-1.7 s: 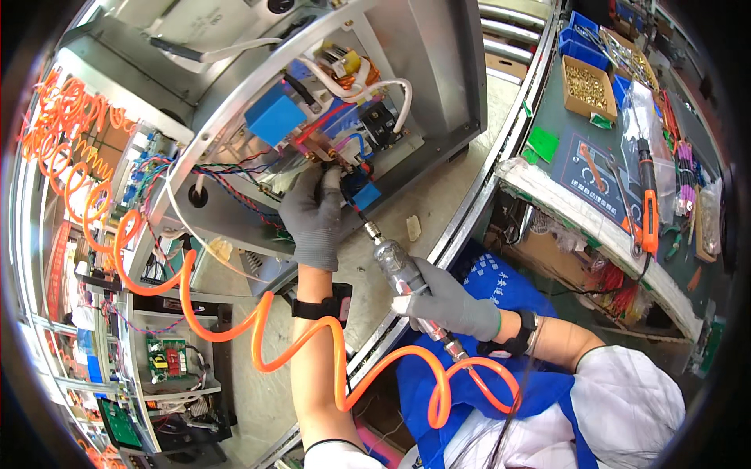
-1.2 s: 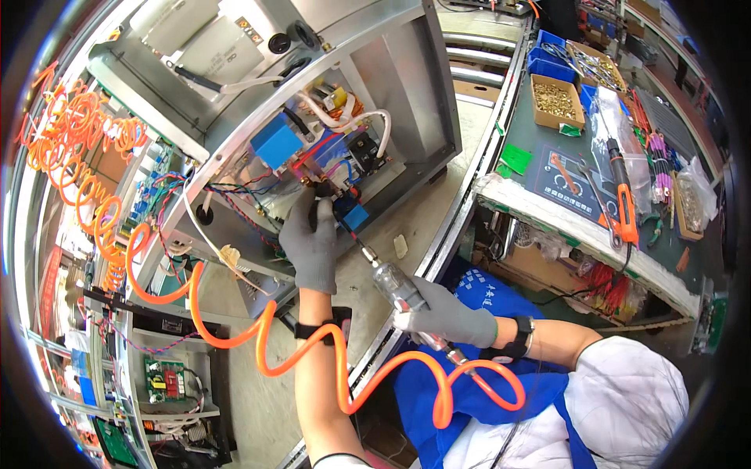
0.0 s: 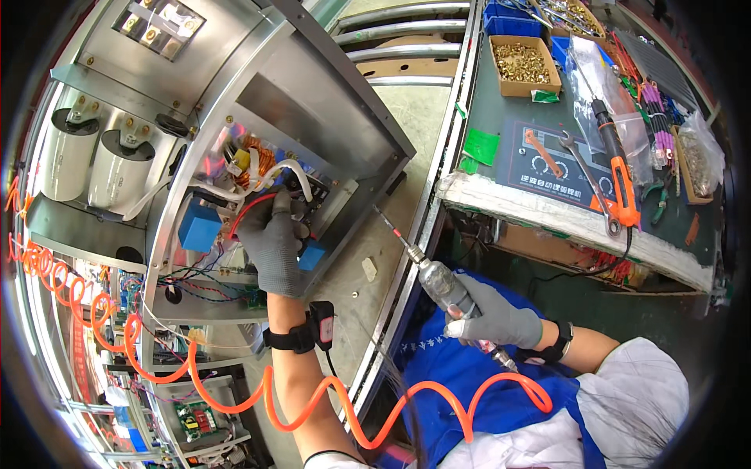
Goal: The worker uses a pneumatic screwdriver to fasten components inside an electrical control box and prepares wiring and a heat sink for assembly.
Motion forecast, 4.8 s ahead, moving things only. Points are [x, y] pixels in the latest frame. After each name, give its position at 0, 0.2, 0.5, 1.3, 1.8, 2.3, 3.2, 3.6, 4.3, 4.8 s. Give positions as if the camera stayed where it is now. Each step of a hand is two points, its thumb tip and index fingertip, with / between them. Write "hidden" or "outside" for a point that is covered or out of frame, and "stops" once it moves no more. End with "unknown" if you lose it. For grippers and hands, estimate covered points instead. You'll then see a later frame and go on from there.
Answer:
silver pneumatic screwdriver: [448, 292] [445, 293] [435, 303] [437, 321] [444, 336] [523, 256] [473, 299] [439, 244] [436, 261] [438, 275]
orange coiled air hose: [268, 381] [268, 382] [279, 378] [251, 389] [256, 412] [289, 382] [233, 276] [234, 266] [246, 329] [222, 363]
left hand: [284, 192]/[290, 195] [287, 193]/[292, 197] [294, 192]/[292, 196] [346, 336]/[331, 324] [341, 301]/[340, 294] [421, 239]/[417, 233] [436, 312]/[424, 298] [430, 276]/[385, 236] [397, 345]/[386, 349] [358, 418]/[365, 391]
right hand: [448, 336]/[443, 306] [446, 332]/[442, 301] [442, 339]/[440, 311] [453, 344]/[447, 319] [460, 366]/[455, 338] [516, 295]/[520, 265] [455, 256]/[465, 278] [425, 207]/[427, 223] [421, 233]/[430, 248] [426, 258]/[435, 272]

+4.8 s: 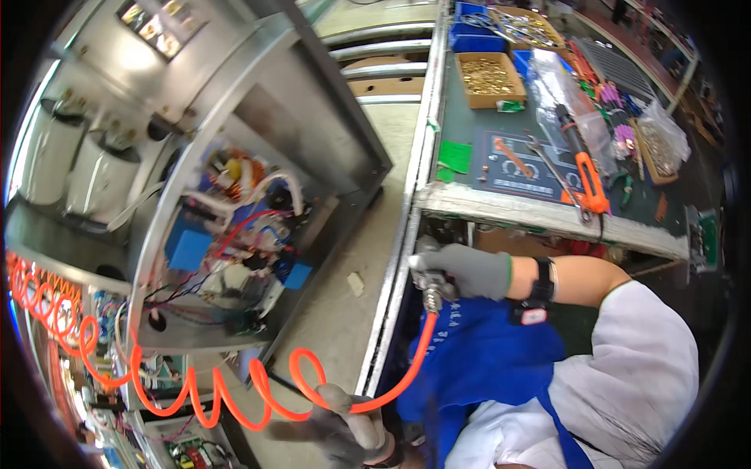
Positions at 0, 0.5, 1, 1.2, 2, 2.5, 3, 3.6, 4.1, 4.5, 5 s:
silver pneumatic screwdriver: [429, 279] [426, 299] [361, 286] [366, 259] stops
orange coiled air hose: [218, 393] [218, 430] [193, 399] [216, 390] [188, 392] stops
flat copper strip: [513, 157] [513, 157] [513, 157] [513, 157] [490, 159] [329, 297] [281, 240] [321, 297] [345, 304] stops
left hand: [377, 430]/[376, 403] outside [313, 378]/[304, 368] [343, 379]/[327, 373] [413, 348]/[404, 335] [308, 294]/[307, 283] [351, 307]/[338, 293] [343, 330]/[328, 318] [333, 315]/[339, 309] stops
right hand: [414, 266]/[424, 279] [417, 339]/[420, 296] [378, 283]/[383, 258] [445, 233]/[441, 213] [499, 176]/[495, 180] [376, 294]/[376, 291] [317, 226]/[317, 244] [351, 276]/[349, 285] [365, 285]/[354, 279] stops

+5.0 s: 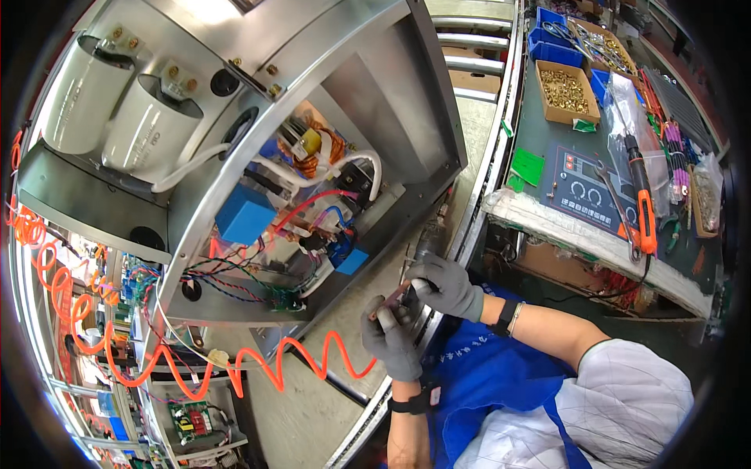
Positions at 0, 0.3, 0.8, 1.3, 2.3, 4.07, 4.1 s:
flat copper strip: [393, 298] [392, 296] [386, 293] [388, 291] [556, 234] [611, 318] [614, 314]
left hand: [382, 309]/[384, 300] [375, 306]/[380, 295] [346, 310]/[369, 290] [352, 308]/[374, 293] [474, 347]/[468, 329] [585, 292]/[585, 298] [592, 291]/[594, 295]
right hand: [419, 283]/[409, 275] [419, 280]/[412, 273] [414, 276]/[407, 270] [415, 276]/[408, 269] [551, 264]/[539, 253] [611, 348]/[598, 326] [625, 334]/[609, 323]

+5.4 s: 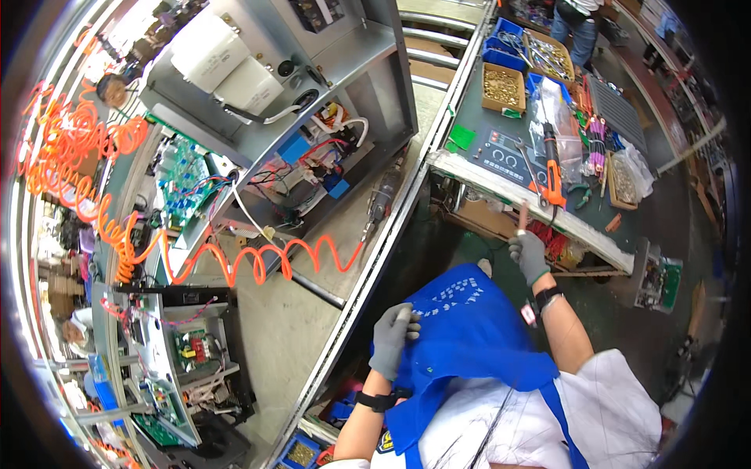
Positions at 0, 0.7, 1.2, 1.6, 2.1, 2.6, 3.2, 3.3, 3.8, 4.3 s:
flat copper strip: [522, 220] [519, 304] [583, 299] [628, 304] [650, 245] [635, 243] [639, 238] stops
orange and black electric screwdriver: [552, 166] [552, 166] [552, 166] [562, 169] [536, 162] [554, 128] stops
left hand: [406, 308]/[412, 305] [514, 295]/[515, 293] [580, 292]/[575, 292] [564, 201]/[547, 189] [533, 165]/[512, 142] [545, 157]/[531, 124] [551, 147]/[546, 131] [571, 144]/[557, 118] [630, 190]/[635, 178] [625, 155]/[611, 128]
right hand: [519, 237]/[515, 237] [528, 318]/[525, 324] [593, 310]/[586, 317] [627, 317]/[621, 321] [643, 253]/[639, 256] [628, 246]/[622, 249] [632, 238]/[629, 247] [632, 238]/[629, 246] stops

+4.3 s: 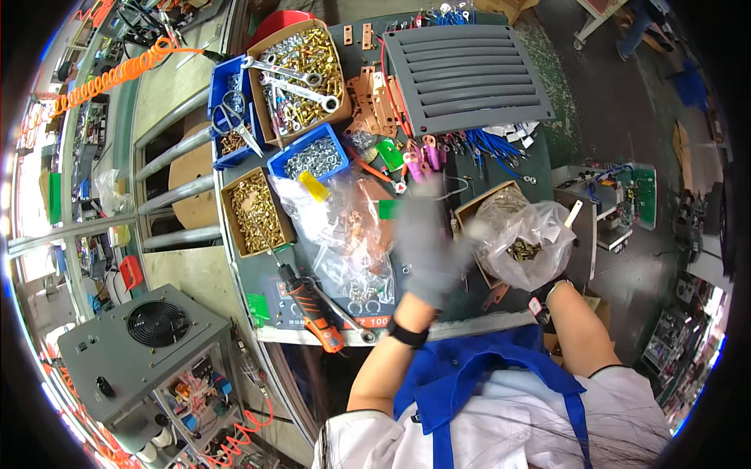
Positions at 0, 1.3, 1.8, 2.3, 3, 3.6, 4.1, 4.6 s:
flat copper strip: [573, 216] [570, 215] [560, 216] [559, 215] [560, 213] [561, 213] [439, 123] [419, 114]
clear bag of copper parts with yellow label: [344, 229] [337, 255] [353, 253] stops
gray louvered panel: [465, 77] [465, 77] [465, 77] [476, 71] [480, 15] [477, 11] outside outside
left hand: [481, 225]/[435, 189] [303, 243]/[278, 236] [418, 170]/[381, 130] [438, 136]/[443, 82] [415, 19]/[421, 12] [417, 10]/[422, 3] outside outside
right hand: [556, 226]/[553, 235] [559, 224]/[556, 232] [551, 227]/[546, 234] [550, 229]/[548, 234] [552, 226]/[548, 234] [552, 227]/[548, 233] [467, 134]/[462, 131] [443, 128]/[445, 129]

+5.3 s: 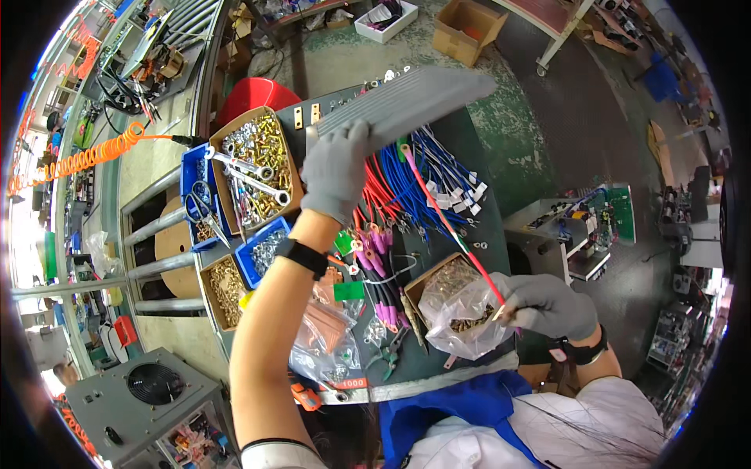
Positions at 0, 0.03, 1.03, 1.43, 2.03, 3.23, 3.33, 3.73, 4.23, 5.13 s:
flat copper strip: [502, 313] [496, 315] [452, 119] [467, 114] [480, 110] [372, 339] [375, 340] [370, 355] stops
gray louvered panel: [401, 106] [404, 115] [394, 151] [406, 146] [424, 111] [389, 152] stops
red cable with green band and ring terminals: [455, 237] [454, 236] [343, 251] [351, 193] [415, 179] [339, 396] [330, 405] [299, 446] outside outside
left hand: [357, 146]/[366, 122] [365, 154]/[370, 130] [328, 232]/[338, 224] [354, 197]/[360, 194] [413, 197]/[404, 182] [320, 395]/[328, 375] [324, 411]/[324, 387] [299, 451]/[296, 427] outside/[271, 467] outside
right hand: [514, 322]/[506, 319] [512, 324]/[505, 320] [469, 141]/[470, 138] [478, 125]/[480, 127] [487, 126]/[486, 129] [395, 357]/[388, 350] [394, 356]/[388, 342] [342, 457]/[349, 461] outside outside

